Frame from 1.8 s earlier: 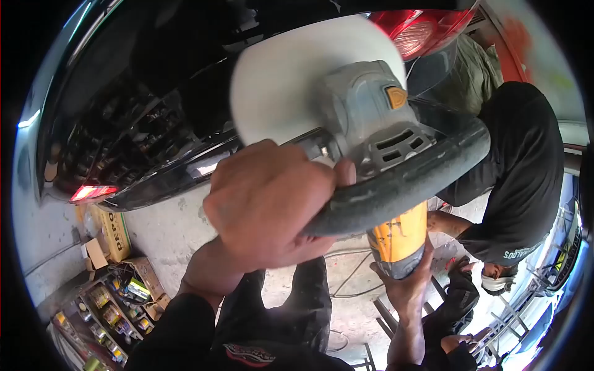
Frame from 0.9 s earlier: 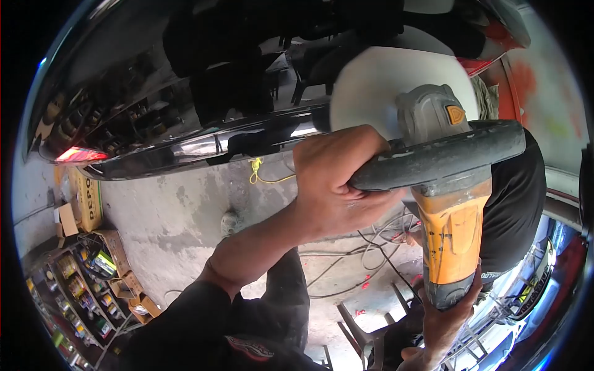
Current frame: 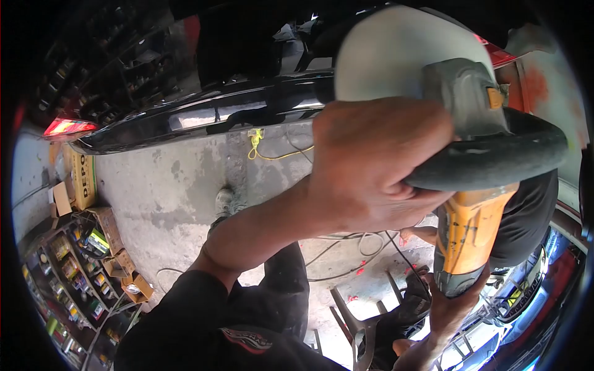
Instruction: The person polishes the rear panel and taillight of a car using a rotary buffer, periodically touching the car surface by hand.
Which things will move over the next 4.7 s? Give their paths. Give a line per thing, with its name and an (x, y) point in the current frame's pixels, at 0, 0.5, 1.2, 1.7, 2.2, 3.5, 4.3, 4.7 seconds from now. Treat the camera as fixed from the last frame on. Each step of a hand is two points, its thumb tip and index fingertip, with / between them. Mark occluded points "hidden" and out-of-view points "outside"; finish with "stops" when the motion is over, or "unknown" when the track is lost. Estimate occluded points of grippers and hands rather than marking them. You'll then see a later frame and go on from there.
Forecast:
orange and grey rotary buffer with white wool pad: (464, 144) (447, 149) (465, 139) (468, 142) (444, 146) (236, 218) (240, 222) (253, 229)
left hand: (448, 168)/(432, 155) (428, 189)/(420, 160) (464, 170)/(455, 147) (444, 165)/(440, 143) (421, 180)/(397, 176) (234, 262)/(222, 271) (240, 263)/(224, 273) (249, 287)/(233, 285)
right hand: (428, 277)/(484, 252) (410, 272)/(461, 251) (416, 279)/(468, 252) (434, 289)/(488, 260) (419, 286)/(469, 256) (384, 47)/(426, 29) (336, 119)/(360, 86) (305, 247)/(292, 233)

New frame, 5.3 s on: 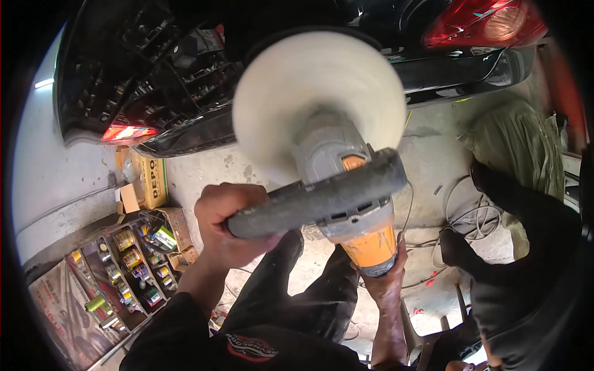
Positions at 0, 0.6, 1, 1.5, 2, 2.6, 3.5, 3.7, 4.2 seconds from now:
orange and grey rotary buffer with white wool pad: (342, 176) (375, 143) (408, 123) (421, 135) (473, 126) (522, 102) (499, 118) (522, 116) (539, 101)
left hand: (284, 225)/(265, 210) (294, 175)/(274, 162) (345, 146)/(312, 132) (387, 149)/(357, 139) (428, 143)/(405, 139) (493, 101)/(464, 93) (462, 157)/(439, 133) (482, 151)/(460, 127) (495, 132)/(474, 122)
right hand: (352, 268)/(402, 236) (384, 261)/(438, 221) (398, 255)/(453, 213) (393, 265)/(445, 229) (471, 293)/(524, 249) (511, 298)/(569, 248) (490, 299)/(547, 250) (511, 316)/(574, 263) unknown

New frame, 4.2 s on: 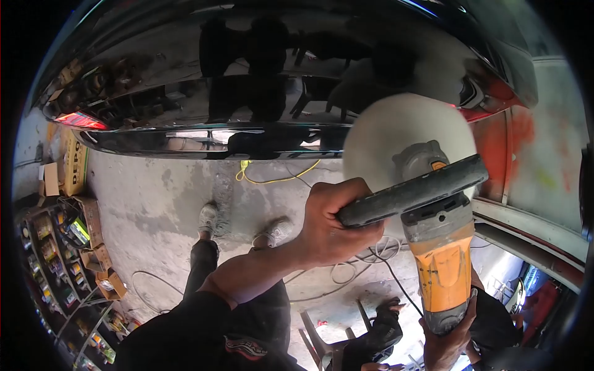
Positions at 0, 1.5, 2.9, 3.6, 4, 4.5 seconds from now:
orange and grey rotary buffer with white wool pad: (429, 195) (281, 244) (298, 199) (335, 191) (313, 200) (356, 186)
left hand: (382, 220)/(370, 215) (274, 283)/(266, 280) (293, 249)/(291, 247) (317, 232)/(312, 226) (296, 243)/(290, 235) (321, 234)/(319, 225)
right hand: (423, 316)/(477, 289) (278, 303)/(308, 279) (292, 273)/(331, 249) (322, 279)/(362, 259) (310, 275)/(344, 256) (335, 276)/(377, 258)

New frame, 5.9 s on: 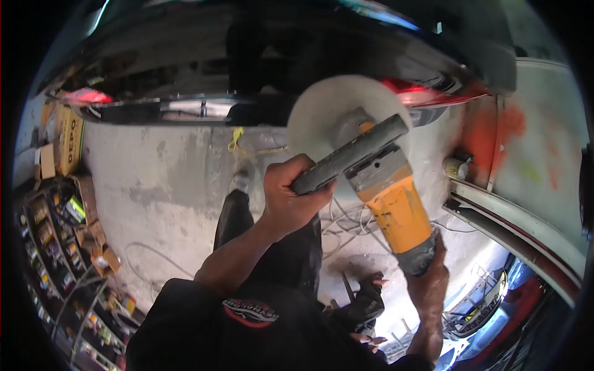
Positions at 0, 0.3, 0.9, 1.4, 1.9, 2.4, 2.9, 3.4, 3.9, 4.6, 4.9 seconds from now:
orange and grey rotary buffer with white wool pad: (369, 158) (391, 155) (401, 154) (400, 155) (390, 169) (293, 214) (251, 231) (238, 236) (241, 233) (246, 235) (248, 232)
left hand: (333, 186)/(318, 184) (360, 191)/(346, 197) (376, 202)/(366, 203) (377, 206)/(369, 204) (364, 227)/(357, 218) (288, 241)/(279, 240) (257, 259)/(250, 265) (244, 261)/(237, 270) (245, 258)/(239, 268) (249, 257)/(243, 268) (255, 255)/(250, 262)
right hand: (407, 264)/(439, 231) (447, 241)/(471, 205) (456, 233)/(478, 196) (457, 238)/(479, 198) (440, 245)/(462, 206) (346, 245)/(349, 216) (340, 187)/(351, 151) (334, 117)/(364, 83) (335, 119)/(365, 85) (338, 96)/(366, 64) (351, 100)/(378, 72)

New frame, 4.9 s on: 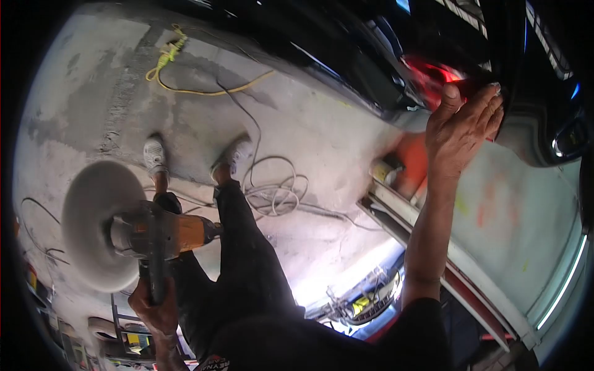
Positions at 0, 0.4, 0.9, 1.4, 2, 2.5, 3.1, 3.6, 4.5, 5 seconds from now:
orange and grey rotary buffer with white wool pad: (150, 234) (139, 238) (139, 237) (186, 219) (346, 185) (405, 129) (416, 160) (447, 181) (477, 197) (475, 192)
left hand: (165, 278)/(159, 291) (159, 281)/(152, 285) (164, 281)/(156, 293) (222, 354)/(198, 368) (279, 335)/(235, 358) (357, 332)/outside (375, 293)/(400, 291) (457, 261)/(453, 267) (475, 269)/(487, 266) (474, 271)/(482, 276)
right hand: (439, 83)/(489, 82) (404, 34)/(484, 32) (256, 188)/(268, 134) (267, 274)/(272, 212) (343, 267)/(381, 207) (364, 240)/(406, 187) (379, 253)/(416, 204) (404, 273)/(435, 231) (414, 309)/(451, 270) (412, 313)/(448, 269)

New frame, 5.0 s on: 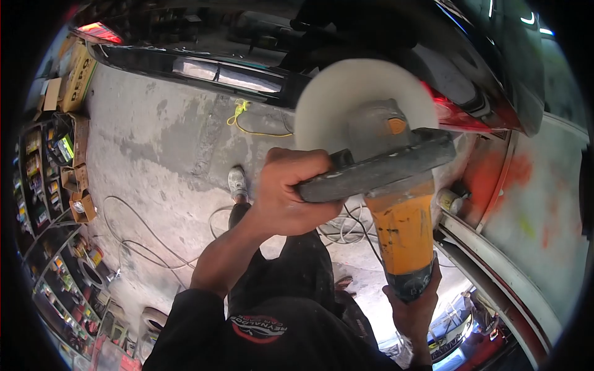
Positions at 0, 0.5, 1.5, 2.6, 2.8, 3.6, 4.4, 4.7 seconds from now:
orange and grey rotary buffer with white wool pad: (390, 158) (400, 158) (331, 144) (313, 130) (345, 131) (312, 146) (309, 146) (322, 147)
left hand: (339, 194)/(328, 188) (342, 197)/(330, 186) (271, 185)/(251, 182) (236, 176)/(217, 169) (266, 182)/(252, 164) (260, 188)/(244, 186) (277, 190)/(269, 182) (284, 187)/(279, 179)
right hand: (387, 292)/(432, 255) (389, 286)/(436, 256) (343, 262)/(383, 232) (322, 243)/(367, 218) (338, 241)/(382, 223) (328, 244)/(366, 214) (278, 233)/(318, 213) (291, 236)/(334, 218)

